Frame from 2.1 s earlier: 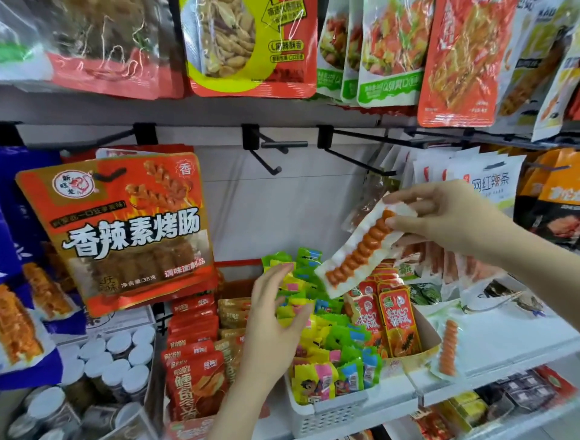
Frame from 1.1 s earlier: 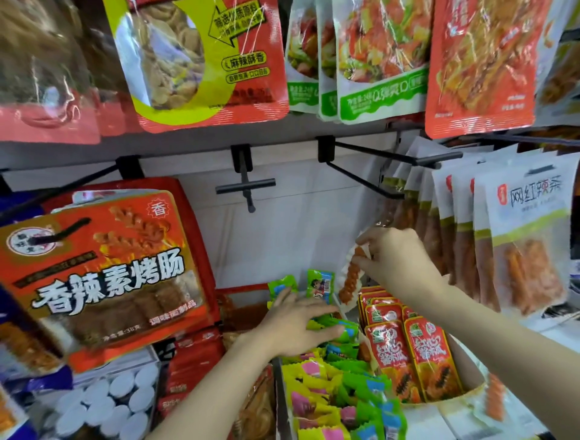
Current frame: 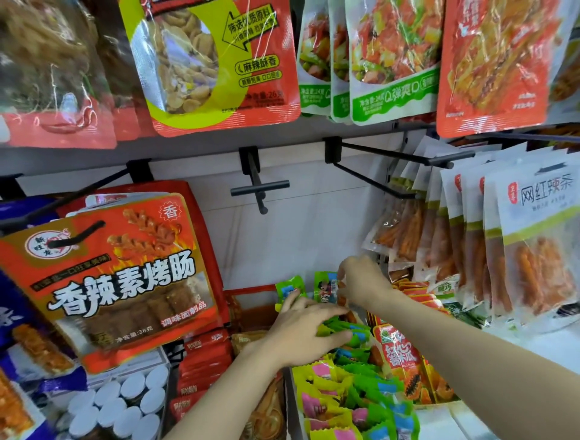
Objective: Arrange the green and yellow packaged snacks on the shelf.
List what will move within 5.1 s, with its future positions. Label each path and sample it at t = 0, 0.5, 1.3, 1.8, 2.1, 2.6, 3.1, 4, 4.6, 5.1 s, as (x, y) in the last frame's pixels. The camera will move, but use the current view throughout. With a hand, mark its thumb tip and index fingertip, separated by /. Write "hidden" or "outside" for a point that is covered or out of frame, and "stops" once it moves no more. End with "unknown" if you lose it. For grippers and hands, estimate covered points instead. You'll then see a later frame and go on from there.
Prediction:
sausage snack in long yellow packet: hidden hidden (398, 278) (381, 344) (374, 348) (405, 339) (391, 341) (395, 313) (380, 279) (359, 313)
left hand: (351, 330)/(348, 305) (349, 329)/(346, 322) (342, 333)/(324, 299) (347, 412)/(346, 383) (344, 414)/(353, 392) (397, 435)/(368, 380) (379, 425)/(345, 397) (367, 366)/(356, 333) (377, 352)/(354, 314) (349, 340)/(346, 320)
right hand: (339, 287)/(340, 275) (342, 301)/(361, 311) (428, 226)/(426, 242) (412, 255)/(407, 266) (403, 260)/(390, 269) (437, 222)/(403, 244) (412, 252)/(402, 248) (425, 250)/(421, 244) (391, 254)/(378, 239) (365, 288)/(374, 300)

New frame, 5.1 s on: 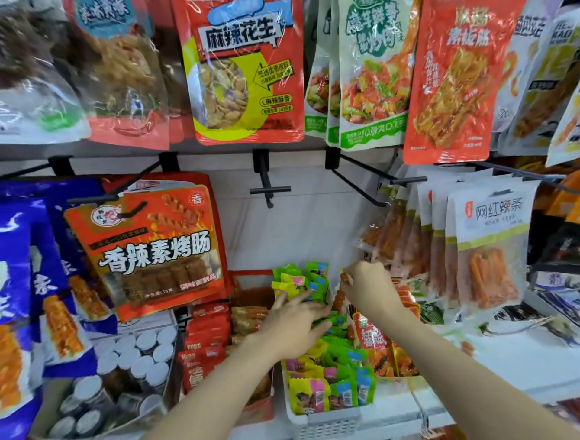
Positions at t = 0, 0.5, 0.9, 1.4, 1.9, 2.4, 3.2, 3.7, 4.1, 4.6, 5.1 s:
sausage snack in long yellow packet: hidden hidden hidden (393, 293) (390, 309) (386, 308) (375, 317) (381, 321) (424, 313) (374, 320) (357, 329)
left hand: (329, 318)/(330, 303) (328, 322)/(330, 307) (339, 345)/(341, 326) (343, 326)/(334, 296) (345, 361)/(360, 356) (329, 341)/(351, 336) (338, 367)/(338, 345) (342, 353)/(331, 329) (371, 344)/(364, 326) (357, 369)/(352, 358) (356, 378)/(356, 361)
right hand: (347, 277)/(354, 288) (340, 294)/(357, 312) (352, 321)/(370, 344) (424, 238)/(418, 242) (427, 246)/(418, 250) (418, 252)/(404, 264) (406, 275)/(399, 260) (434, 261)/(399, 269) (434, 274)/(430, 258) (389, 290)/(390, 285) (347, 335)/(353, 319)

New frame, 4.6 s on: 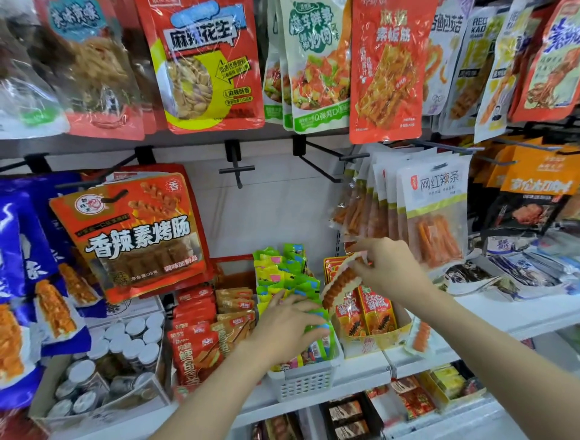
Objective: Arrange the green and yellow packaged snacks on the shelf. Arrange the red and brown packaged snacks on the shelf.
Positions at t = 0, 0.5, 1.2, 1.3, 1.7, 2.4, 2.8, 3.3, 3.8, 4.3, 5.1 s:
sausage snack in long yellow packet: (341, 284) (329, 296) hidden hidden hidden hidden hidden hidden hidden hidden hidden
white plastic basket of green and yellow snacks: (308, 352) (308, 352) (299, 343) (295, 341) (299, 339) (299, 325) stops
small red fish tofu packet: (198, 357) (198, 357) (198, 357) (198, 357) (198, 357) (195, 358) (196, 357) (200, 337) (188, 339) (181, 340) (197, 334)
left hand: (328, 328)/(326, 321) (327, 334)/(328, 322) (293, 378)/(289, 308) (293, 387)/(289, 310) (289, 381)/(290, 305) (181, 361)/(178, 330) (180, 344)/(178, 348) (185, 354)/(192, 348) (168, 343)/(204, 343) (171, 356)/(176, 349) (183, 354)/(193, 343)
right hand: (352, 256)/(353, 253) (320, 301)/(325, 288) (311, 379)/(308, 308) (308, 380)/(305, 312) (304, 367)/(306, 307) (207, 348)/(204, 331) (207, 343)/(207, 335) (204, 307)/(202, 309) (196, 311)/(190, 312) (198, 312)/(190, 312) (203, 305)/(188, 312)

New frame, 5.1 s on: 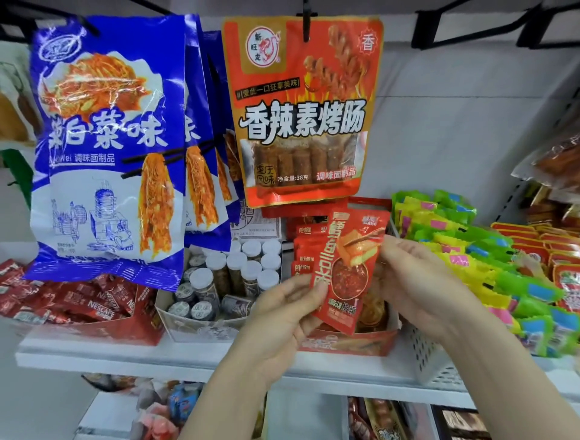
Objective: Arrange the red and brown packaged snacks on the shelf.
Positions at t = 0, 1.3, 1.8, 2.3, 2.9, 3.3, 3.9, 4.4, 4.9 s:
small red fish tofu packet: (347, 269) (323, 316) (323, 318) (324, 326) stops
small red fish tofu packet: hidden (323, 287) (329, 284) (348, 262) (343, 269) (336, 263) (340, 260) (357, 259) (354, 254)
left hand: (326, 290)/(330, 280) (294, 284)/(306, 282) (304, 306)/(311, 302) (306, 273)/(310, 260) (290, 256)/(323, 270) (344, 280)/(356, 277) (316, 269)/(321, 263) (343, 285)/(359, 279) (306, 278)/(313, 266)
right hand: (363, 233)/(339, 238) (334, 290)/(341, 271) (339, 270)/(344, 269) (370, 224)/(370, 223) (363, 230)/(352, 227) (360, 219)/(346, 211) (360, 239)/(347, 241) (360, 238)/(341, 226) (376, 230)/(369, 228)

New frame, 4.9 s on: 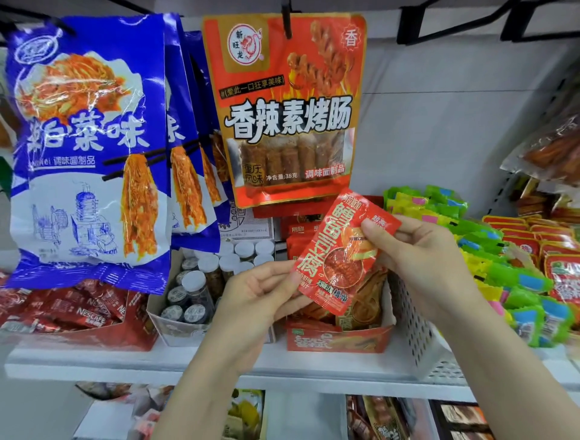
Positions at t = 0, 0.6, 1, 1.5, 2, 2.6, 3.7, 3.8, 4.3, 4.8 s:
small red fish tofu packet: (345, 251) (307, 301) (321, 316) (321, 321) hidden hidden hidden hidden hidden hidden
small red fish tofu packet: hidden (311, 274) (311, 283) (318, 279) (335, 257) (338, 248) (339, 244) (343, 244) (323, 252) (315, 285)
left hand: (298, 276)/(305, 264) (287, 271)/(300, 274) (313, 306)/(315, 311) (310, 313)/(319, 310) (304, 286)/(301, 306) (277, 251)/(300, 263) (308, 254)/(344, 272) (332, 283)/(347, 271) (295, 266)/(287, 262) (284, 281)/(291, 298)
right hand: (366, 226)/(359, 224) (307, 309)/(303, 301) (327, 286)/(325, 273) (336, 258)/(337, 258) (361, 220)/(362, 213) (371, 212)/(365, 209) (351, 222)/(330, 212) (346, 223)/(328, 211) (369, 213)/(340, 233) (335, 268)/(329, 258)

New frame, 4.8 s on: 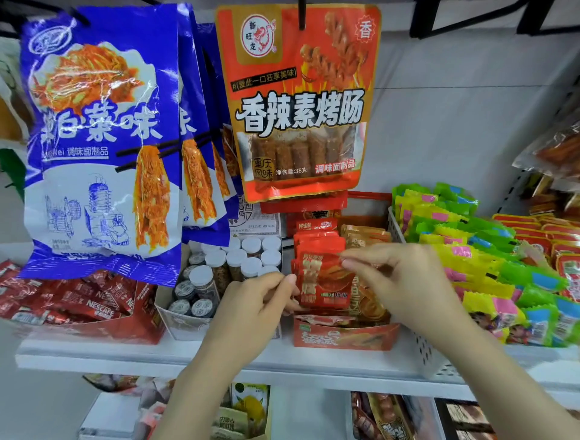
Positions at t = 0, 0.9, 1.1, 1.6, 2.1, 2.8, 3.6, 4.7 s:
small red fish tofu packet: (324, 280) (320, 298) (320, 298) hidden hidden hidden hidden hidden
small red fish tofu packet: hidden (320, 261) (338, 243) (365, 242) (369, 244) (344, 244) (331, 253) (317, 291)
left hand: (293, 276)/(299, 294) (296, 276)/(305, 288) (297, 273)/(304, 283) (323, 283)/(327, 266) (320, 275)/(325, 269) (325, 278)/(328, 265) (336, 259)/(359, 263) (308, 280)/(313, 277)
right hand: (344, 264)/(337, 254) (329, 265)/(332, 263) (355, 214)/(360, 214) (395, 192)/(393, 191) (399, 195)/(397, 195) (389, 199)/(361, 207) (359, 225)/(343, 212) (323, 295)/(316, 293)

